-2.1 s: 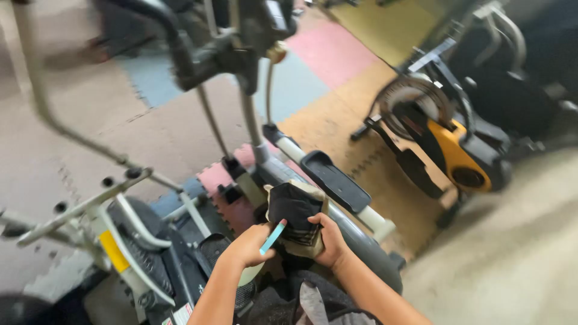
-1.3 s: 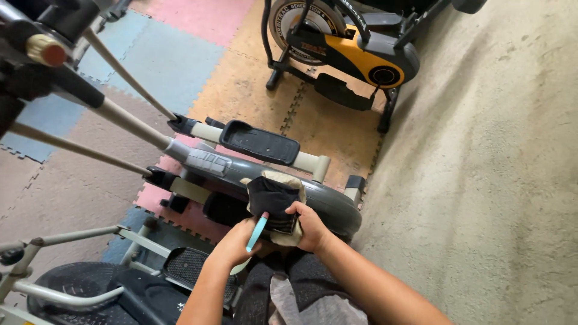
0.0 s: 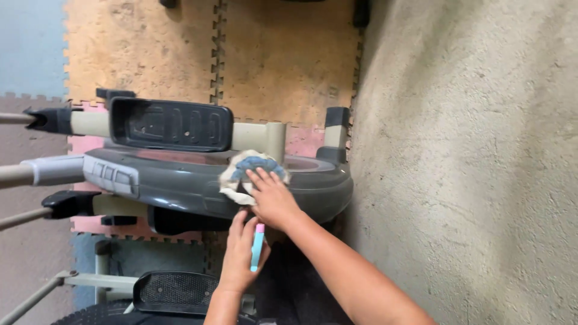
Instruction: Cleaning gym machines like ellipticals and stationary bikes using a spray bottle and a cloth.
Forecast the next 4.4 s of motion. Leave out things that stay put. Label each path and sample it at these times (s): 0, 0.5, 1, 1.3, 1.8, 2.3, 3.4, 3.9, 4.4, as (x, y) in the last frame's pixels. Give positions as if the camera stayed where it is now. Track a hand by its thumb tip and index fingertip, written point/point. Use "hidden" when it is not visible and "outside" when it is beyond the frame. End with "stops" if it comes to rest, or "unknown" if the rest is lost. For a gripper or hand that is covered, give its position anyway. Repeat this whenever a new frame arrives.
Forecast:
spray bottle with teal and pink trigger: (257, 251) (292, 245) (291, 254) (281, 254) (256, 241) (260, 240) (258, 240) (215, 238) (180, 207)
beige, blue and black cleaning cloth: (251, 176) (353, 176) (350, 187) (352, 188) (325, 197) (349, 181) (357, 176) (299, 199) (270, 205)
left hand: (264, 246)/(255, 218) (300, 244)/(296, 220) (296, 252)/(302, 230) (286, 256)/(300, 233) (266, 248)/(285, 226) (266, 245)/(284, 232) (264, 246)/(282, 230) (219, 241)/(240, 230) (207, 209)/(221, 200)
right hand: (250, 210)/(252, 194) (354, 187)/(351, 191) (338, 202)/(352, 188) (335, 196)/(344, 184) (303, 212)/(312, 196) (328, 187)/(343, 178) (346, 188)/(352, 178) (261, 203)/(275, 193) (231, 205)/(253, 192)

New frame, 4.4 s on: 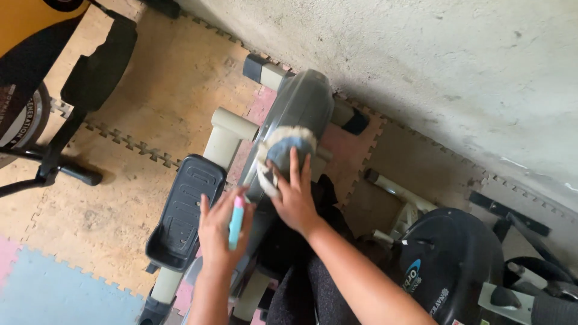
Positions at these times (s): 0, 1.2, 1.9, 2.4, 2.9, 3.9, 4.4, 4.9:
spray bottle with teal and pink trigger: (236, 226) (249, 88) (248, 73) (246, 67) (247, 75) (249, 82) (247, 76) (230, 65)
beige, blue and black cleaning cloth: (285, 155) (298, 72) (284, 77) (311, 74) (332, 78) (321, 81) (333, 88) (284, 171)
left hand: (251, 204)/(247, 187) (274, 94)/(256, 79) (273, 86)/(261, 79) (269, 80)/(260, 77) (271, 83)/(258, 74) (270, 88)/(255, 79) (265, 80)/(250, 68) (233, 77)/(213, 53)
right hand: (271, 193)/(265, 164) (302, 87)/(297, 73) (284, 81)/(285, 76) (309, 74)/(314, 83) (331, 83)/(326, 92) (316, 86)/(327, 89) (326, 94)/(319, 101) (266, 197)/(278, 169)

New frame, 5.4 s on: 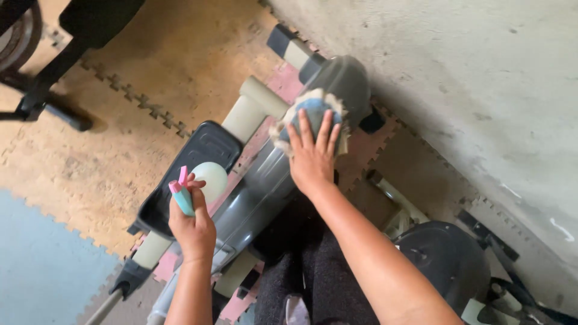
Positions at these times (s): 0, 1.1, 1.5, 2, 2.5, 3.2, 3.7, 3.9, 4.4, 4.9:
spray bottle with teal and pink trigger: (202, 186) (190, 206) (176, 244) (183, 238) (175, 260) stops
beige, blue and black cleaning cloth: (310, 121) (240, 223) (239, 226) (232, 232) (275, 132) (254, 116) (261, 114) (236, 103) (240, 124) (278, 105)
left hand: (195, 188)/(198, 184) (186, 222)/(162, 214) (156, 263)/(139, 262) (172, 269)/(167, 271) (270, 198)/(250, 189) (273, 155)/(267, 156) stops
right hand: (289, 155)/(287, 124) (241, 241)/(223, 225) (251, 248)/(227, 243) (245, 257)/(221, 247) (289, 150)/(273, 136) (267, 142)/(242, 112) (248, 108)/(246, 92) (241, 119)/(231, 97) (253, 147)/(218, 126) (263, 97)/(272, 108)

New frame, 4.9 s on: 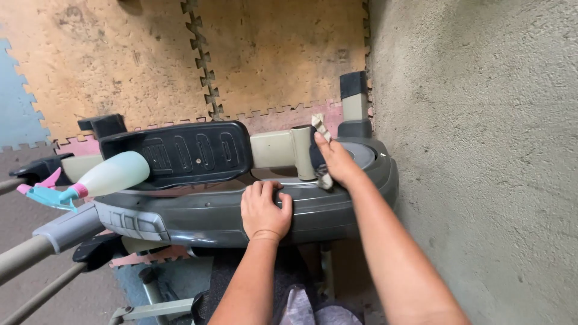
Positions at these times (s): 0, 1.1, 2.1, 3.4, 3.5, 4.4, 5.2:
spray bottle with teal and pink trigger: (107, 177) (107, 177) (107, 177) (107, 177) (107, 177) (107, 177) (94, 180)
beige, blue and black cleaning cloth: (321, 152) (334, 197) (251, 221) (95, 253) (80, 247) (102, 255) (142, 230)
left hand: (282, 193)/(277, 189) (280, 195)/(277, 190) (205, 238)/(207, 223) (131, 288)/(112, 264) (126, 291)/(109, 266) (81, 306)/(84, 294) (36, 194)/(36, 191)
right hand: (317, 136)/(313, 145) (306, 218)/(313, 193) (218, 229)/(240, 203) (106, 271)/(92, 251) (89, 262)/(77, 244) (116, 279)/(96, 273) (158, 254)/(136, 235)

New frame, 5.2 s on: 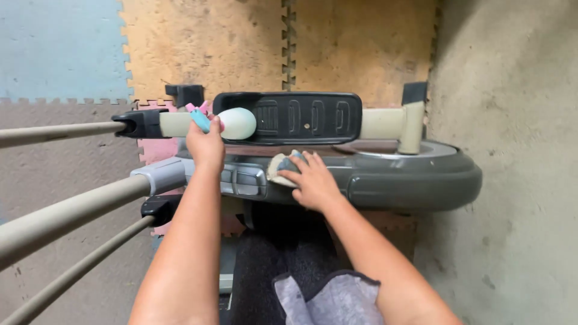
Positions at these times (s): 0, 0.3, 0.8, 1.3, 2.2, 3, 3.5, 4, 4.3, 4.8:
spray bottle with teal and pink trigger: (228, 124) (259, 136) (330, 231) (352, 299) outside hidden hidden hidden hidden hidden
beige, blue and black cleaning cloth: (287, 168) (391, 162) (375, 274) outside outside hidden hidden hidden hidden hidden
left hand: (217, 117)/(213, 115) (262, 150)/(252, 138) (361, 272)/(357, 239) outside unknown
right hand: (296, 191)/(281, 171) (374, 183)/(375, 160) (356, 296)/(364, 243) outside outside unknown

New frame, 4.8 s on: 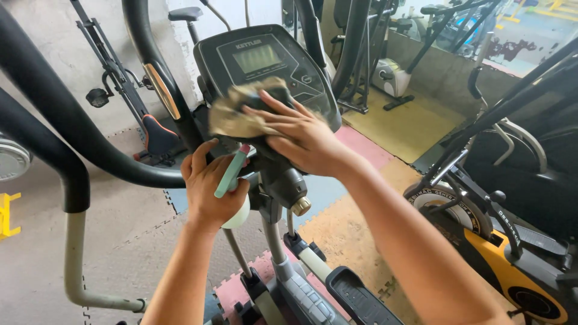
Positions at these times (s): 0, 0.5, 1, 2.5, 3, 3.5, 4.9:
spray bottle with teal and pink trigger: (234, 191) (236, 184) (233, 186) (234, 172) (238, 170) (235, 169) (234, 166)
beige, blue and black cleaning cloth: (253, 110) (295, 94) (318, 107) (241, 66) (260, 63) (228, 45) (259, 108)
left hand: (239, 179)/(242, 157) (241, 170)/(240, 151) (236, 167)/(235, 141) (238, 164)/(229, 146) stops
right hand: (270, 141)/(251, 125) (280, 109)/(282, 83) (307, 118)/(307, 103) (241, 85)/(239, 64) (238, 64)/(240, 49) (224, 60)/(213, 42) (250, 139)/(243, 105)

